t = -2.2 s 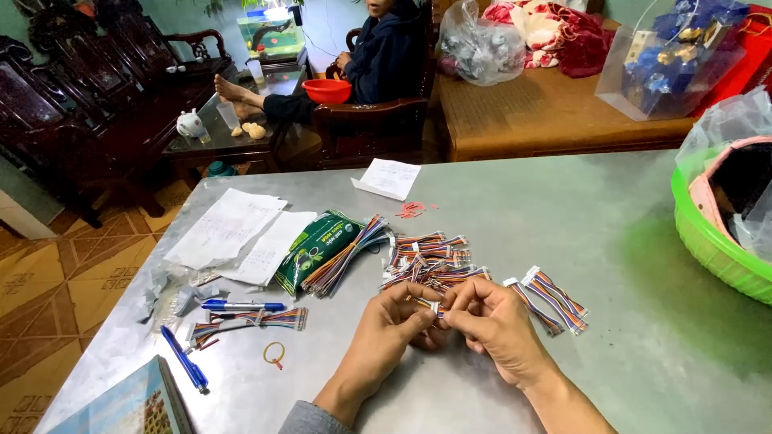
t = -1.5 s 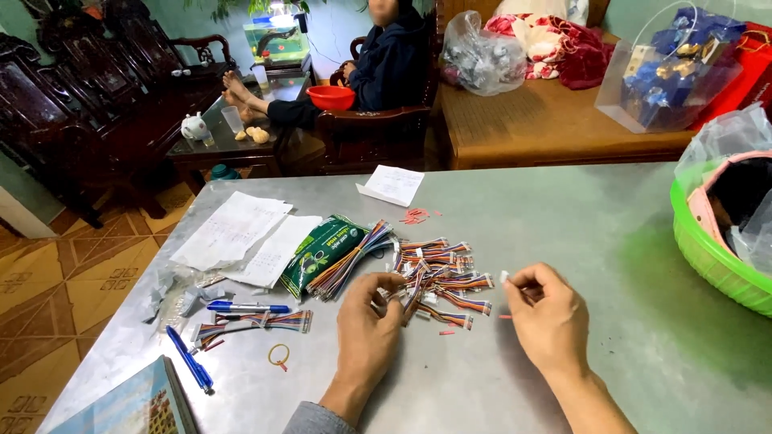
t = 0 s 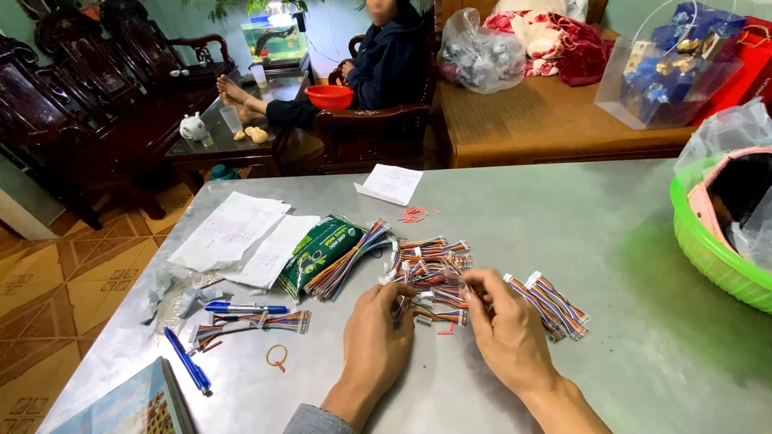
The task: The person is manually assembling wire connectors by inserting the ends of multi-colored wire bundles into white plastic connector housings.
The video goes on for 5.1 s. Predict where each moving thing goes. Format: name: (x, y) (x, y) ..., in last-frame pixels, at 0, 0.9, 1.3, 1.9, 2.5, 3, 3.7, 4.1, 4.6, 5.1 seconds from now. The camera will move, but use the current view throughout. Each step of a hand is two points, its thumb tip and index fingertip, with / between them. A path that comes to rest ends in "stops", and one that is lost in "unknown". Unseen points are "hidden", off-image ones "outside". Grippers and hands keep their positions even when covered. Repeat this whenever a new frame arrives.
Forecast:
left hand: (408, 313)/(412, 295) (400, 300)/(406, 282) (406, 301)/(411, 278) (435, 311)/(433, 322) (425, 318)/(434, 312) (428, 322)/(423, 321) (440, 313)/(438, 307) (429, 304)/(433, 294) stops
right hand: (471, 297)/(463, 283) (489, 287)/(471, 270) (469, 292)/(475, 251) (439, 305)/(451, 317) (455, 291)/(460, 293) (455, 303)/(461, 306) (454, 304)/(464, 302) (448, 314)/(453, 314) (447, 318)/(449, 315) (441, 316)/(447, 315)

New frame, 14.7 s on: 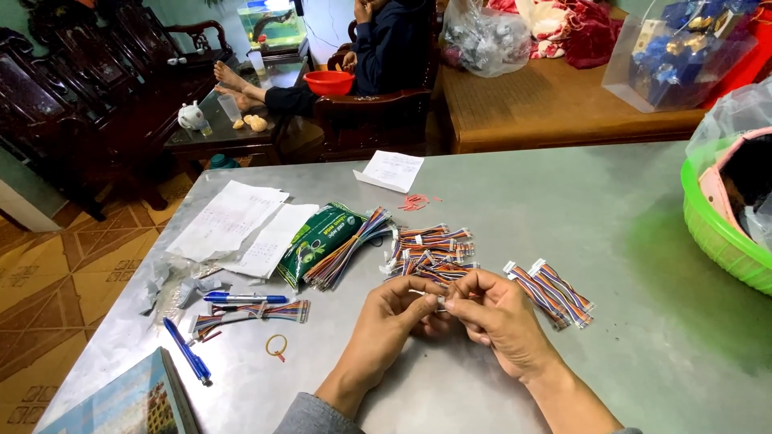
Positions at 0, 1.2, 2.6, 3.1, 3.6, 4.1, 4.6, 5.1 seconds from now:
multi-colored wire bundle: (452, 294) (452, 295) (452, 297) (450, 298) (451, 303) (451, 302) (527, 287) (553, 291)
white plastic connector housing: (439, 301) (436, 301) (435, 301) (436, 302) (436, 303) (439, 302) (485, 283) (531, 263)
left hand: (438, 296)/(442, 295) (434, 297)/(447, 290) (432, 296)/(444, 289) (433, 297)/(442, 292) (435, 297)/(447, 293) (438, 295)/(450, 292) (406, 277)/(412, 272) (399, 310)/(415, 284)
right hand: (448, 302)/(460, 304) (444, 305)/(458, 307) (448, 306)/(461, 309) (448, 297)/(458, 299) (451, 309)/(461, 312) (446, 303)/(458, 308) (501, 278)/(496, 279) (472, 289)/(469, 287)

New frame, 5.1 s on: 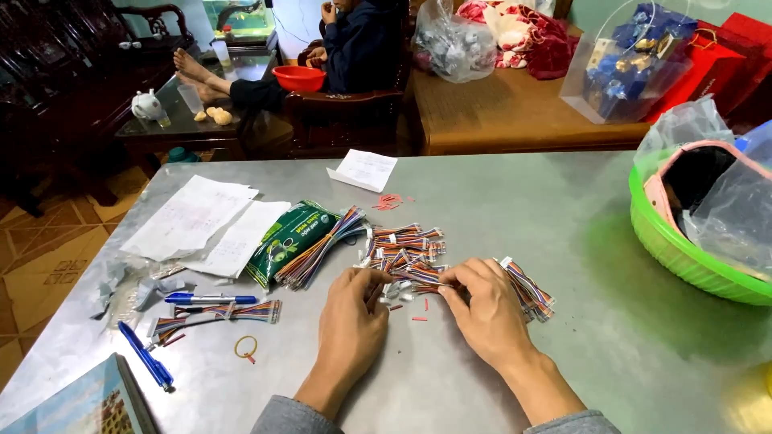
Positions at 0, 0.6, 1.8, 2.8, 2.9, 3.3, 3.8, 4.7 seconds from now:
multi-colored wire bundle: (432, 287) (423, 291) (430, 282) (454, 294) (451, 294) (438, 281) (443, 289) (441, 294)
left hand: (374, 309)/(389, 283) (389, 284)/(391, 275) (416, 295)/(417, 303) (390, 310)/(388, 301) (398, 306)/(394, 299) (398, 287)/(396, 291) (405, 289)/(407, 277) (406, 292)/(412, 282)
right hand: (445, 288)/(442, 286) (425, 292)/(426, 293) (419, 293)/(427, 305) (438, 281)/(445, 287) (435, 283)/(439, 287) (432, 296)/(433, 294) (424, 299)/(430, 301) (421, 304)/(427, 305)

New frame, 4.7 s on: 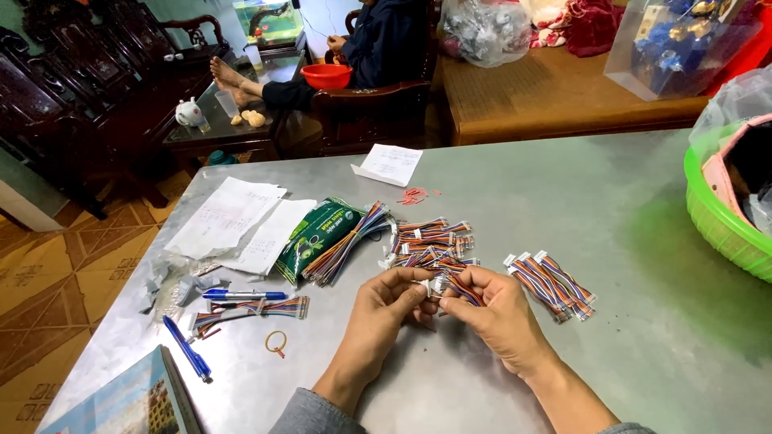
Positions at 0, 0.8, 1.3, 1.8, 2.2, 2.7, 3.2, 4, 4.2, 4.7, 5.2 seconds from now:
left hand: (426, 287)/(433, 277) (425, 287)/(433, 280) (426, 289)/(436, 285) (435, 288)/(436, 293) (435, 297)/(440, 283) (433, 299)/(441, 285) (436, 289)/(438, 291) (439, 301)/(443, 285) (437, 302)/(441, 287) (437, 290)/(438, 295) (436, 301)/(440, 286)

